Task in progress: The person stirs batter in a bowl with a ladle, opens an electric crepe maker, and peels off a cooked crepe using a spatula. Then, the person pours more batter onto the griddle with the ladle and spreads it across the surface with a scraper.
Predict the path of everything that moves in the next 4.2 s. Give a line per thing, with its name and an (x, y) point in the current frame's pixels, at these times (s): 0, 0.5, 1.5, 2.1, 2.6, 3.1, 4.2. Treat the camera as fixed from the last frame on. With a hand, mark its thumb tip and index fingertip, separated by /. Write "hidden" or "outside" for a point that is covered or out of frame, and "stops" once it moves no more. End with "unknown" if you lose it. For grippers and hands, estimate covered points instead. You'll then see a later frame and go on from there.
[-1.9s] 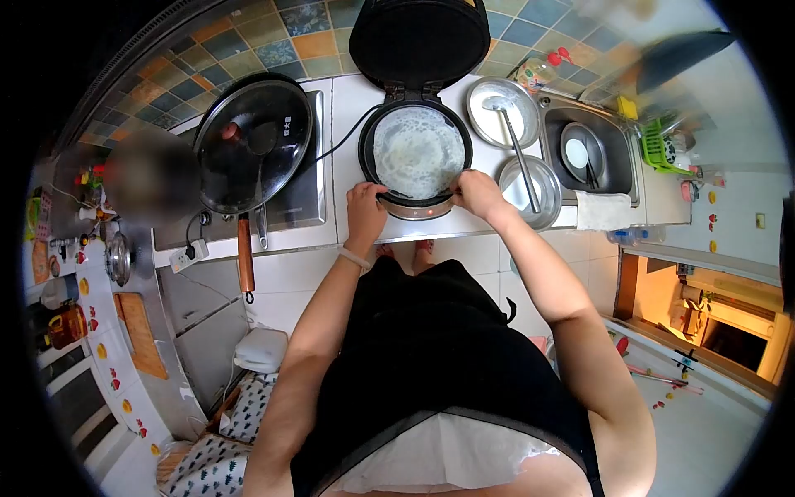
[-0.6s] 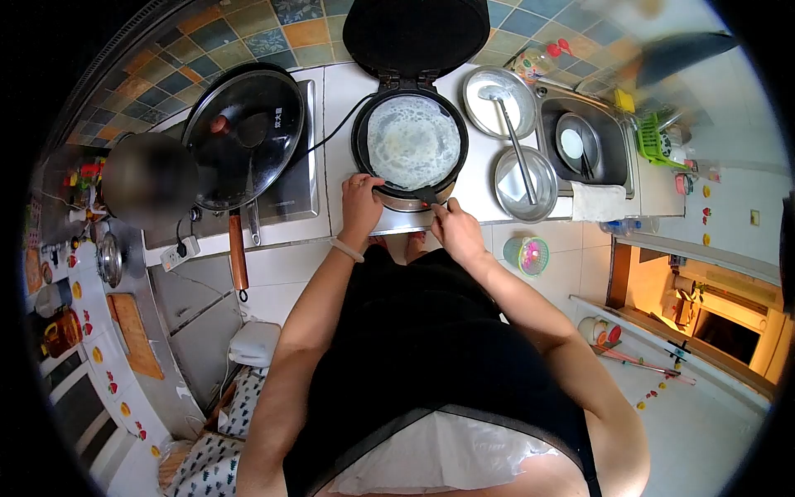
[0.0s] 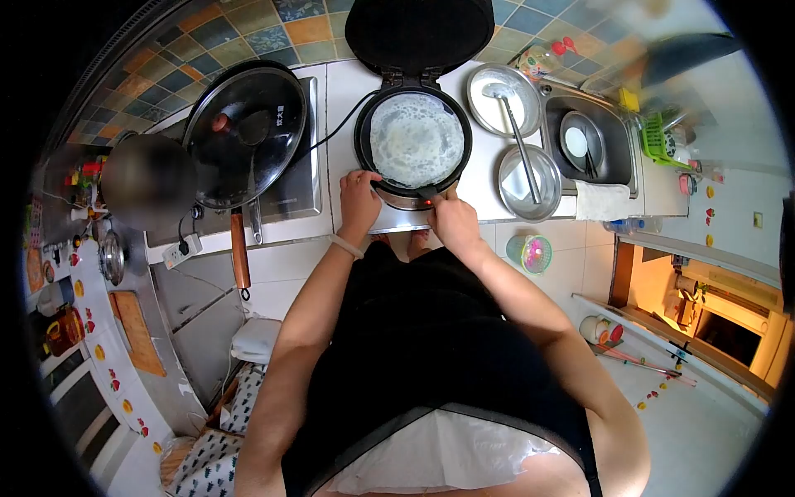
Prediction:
black spatula with wooden handle: (431, 198) (428, 195) (449, 196) (456, 196) (463, 184) (460, 152) (450, 179)
left hand: (369, 192)/(377, 179) (380, 191)/(387, 178) (410, 142)/(407, 141) (395, 184)/(402, 166) (392, 183)/(401, 167) (393, 182)/(401, 169) (394, 189)/(401, 173)
right hand: (435, 215)/(438, 205) (431, 224)/(435, 206) (458, 223)/(458, 207) (459, 220)/(465, 200) (466, 191)/(467, 186) (462, 151)/(464, 153) (456, 186)/(456, 182)

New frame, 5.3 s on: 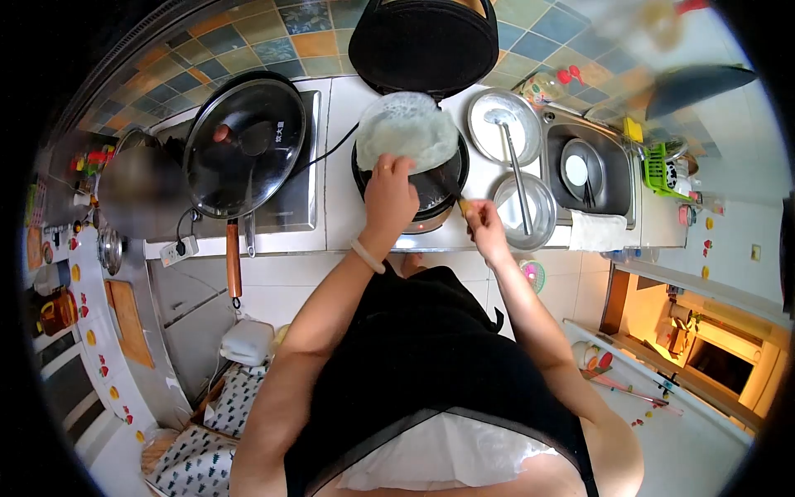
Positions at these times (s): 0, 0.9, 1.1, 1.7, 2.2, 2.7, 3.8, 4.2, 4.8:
black spatula with wooden handle: (457, 196) (444, 206) (444, 209) (483, 195) (478, 183) (483, 190) (496, 201) (482, 177) (478, 179)
thin pale crepe: (406, 132) (410, 161) stops
left hand: (405, 184)/(411, 166) (390, 226)/(393, 215) (391, 227)/(394, 216) (388, 225)/(392, 215) (390, 224)/(394, 213) (401, 218)/(405, 209) (447, 179)/(446, 178) (451, 183)/(447, 183) (446, 204)/(442, 201)
right hand: (467, 212)/(468, 207) (455, 221)/(456, 219) (455, 226)/(457, 222) (490, 210)/(494, 203) (486, 198)/(489, 191) (492, 205)/(495, 197) (506, 219)/(509, 210) (492, 194)/(495, 186) (490, 196)/(492, 188)

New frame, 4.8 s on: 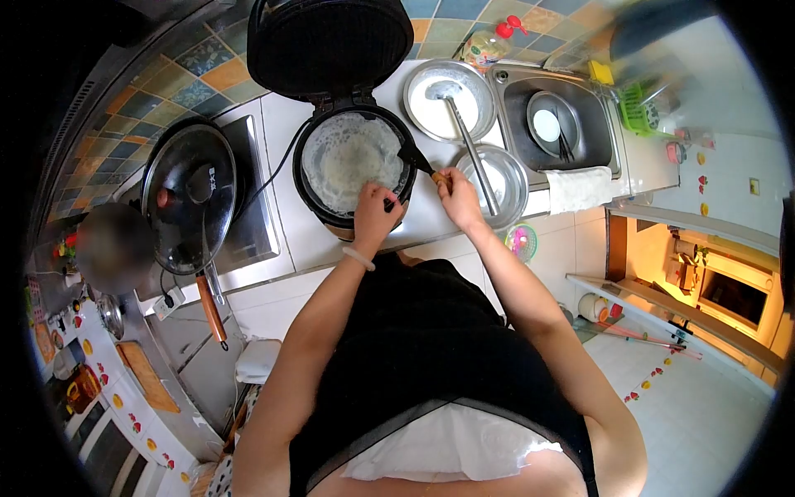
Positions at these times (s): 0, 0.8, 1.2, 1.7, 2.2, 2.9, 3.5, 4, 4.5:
black spatula with wooden handle: (426, 168) (448, 191) (452, 187) (427, 172) (424, 171) (438, 231) (539, 264) (618, 281) (613, 273)
left hand: (396, 204)/(391, 201) (400, 160)/(398, 148) (402, 155)/(401, 151) (399, 179)/(396, 178) (386, 229)/(382, 227) (404, 260)/(404, 252) (499, 269)/(503, 260) (582, 280)/(596, 273) (592, 278)/(603, 271)
right hand: (442, 184)/(443, 175) (462, 212)/(464, 200) (464, 207)/(467, 196) (440, 186)/(442, 177) (437, 187)/(440, 177) (420, 256)/(415, 250) (508, 272)/(519, 275) (602, 278)/(604, 281) (603, 276)/(603, 277)

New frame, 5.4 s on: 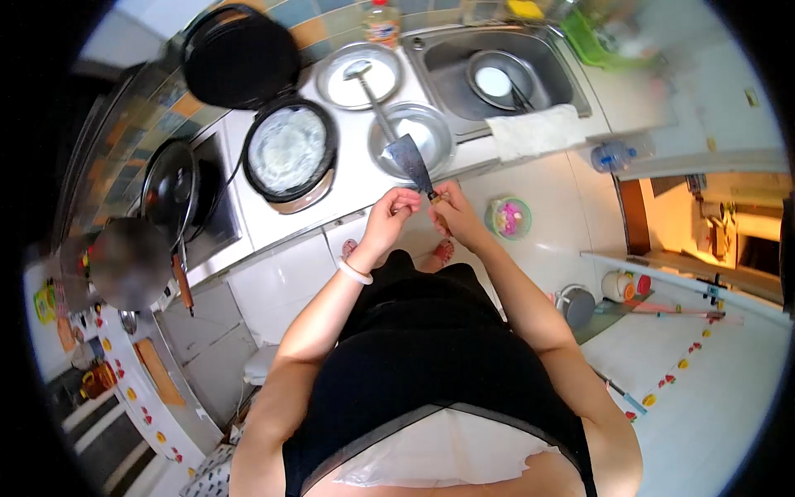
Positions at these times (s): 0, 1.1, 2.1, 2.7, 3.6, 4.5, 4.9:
black spatula with wooden handle: (425, 185) (310, 195) (302, 179) (281, 174) (171, 380) (119, 357) (134, 363)
thin pale crepe: (288, 149) (288, 149) (276, 140) (265, 156) (169, 370) (114, 345) (144, 366)
left hand: (409, 210)/(417, 197) (269, 206)/(272, 196) (273, 161)/(272, 156) (255, 205)/(251, 192) (179, 399)/(177, 392) (166, 403)/(165, 397) (166, 400)/(166, 396)
right hand: (434, 205)/(434, 195) (313, 201)/(319, 202) (304, 179)/(303, 179) (279, 169)/(274, 171) (166, 379)/(166, 377) (122, 361)/(117, 357) (139, 360)/(133, 358)

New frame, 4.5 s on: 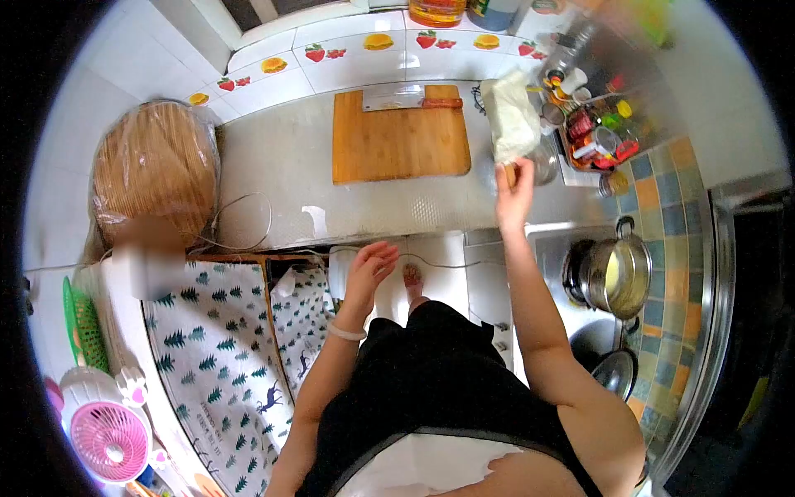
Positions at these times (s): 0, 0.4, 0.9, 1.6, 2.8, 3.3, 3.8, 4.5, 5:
black spatula with wooden handle: (509, 168) (446, 96) (445, 106) (517, 441) outside outside outside outside outside
thin pale crepe: (511, 117) (423, 118) stops
left hand: (381, 260)/(386, 243) (378, 236)/(381, 224) (395, 225)/(399, 215) (468, 340)/(478, 327) outside (512, 495)/(510, 493) (509, 479)/(511, 476) (549, 495)/(555, 493) (551, 495)/(556, 488)
right hand: (497, 168)/(511, 160) (458, 159)/(465, 145) (451, 172)/(454, 160) (482, 335)/(480, 325) outside outside outside outside outside

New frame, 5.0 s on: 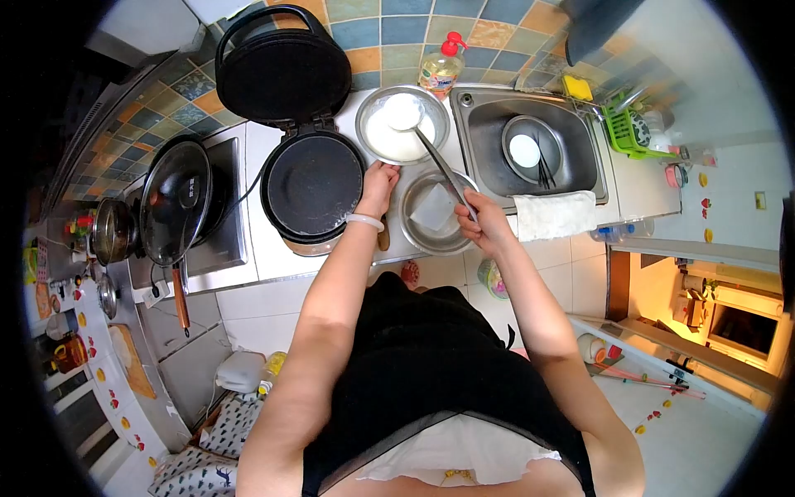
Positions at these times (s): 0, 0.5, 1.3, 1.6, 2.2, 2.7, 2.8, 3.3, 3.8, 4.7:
long metal ladle: (439, 159) (452, 146) (447, 162) (449, 168) (450, 156) (452, 162) (457, 154) (458, 159) (442, 162) (343, 217)
left hand: (394, 170)/(392, 157) (395, 174)/(381, 161) (397, 177)/(386, 162) (396, 179)/(386, 164) (399, 180)/(390, 163) (407, 183)/(397, 166) (407, 182)/(396, 163) (410, 189)/(399, 165) (385, 202)/(377, 178) (326, 262)/(320, 236)
right hand: (468, 191)/(464, 198) (487, 191)/(473, 192) (482, 205)/(468, 205) (485, 204)/(468, 203) (487, 192)/(470, 191) (487, 192)/(471, 194) (500, 192)/(482, 192) (492, 191)/(481, 195) (469, 189)/(454, 192) (365, 251)/(359, 255)

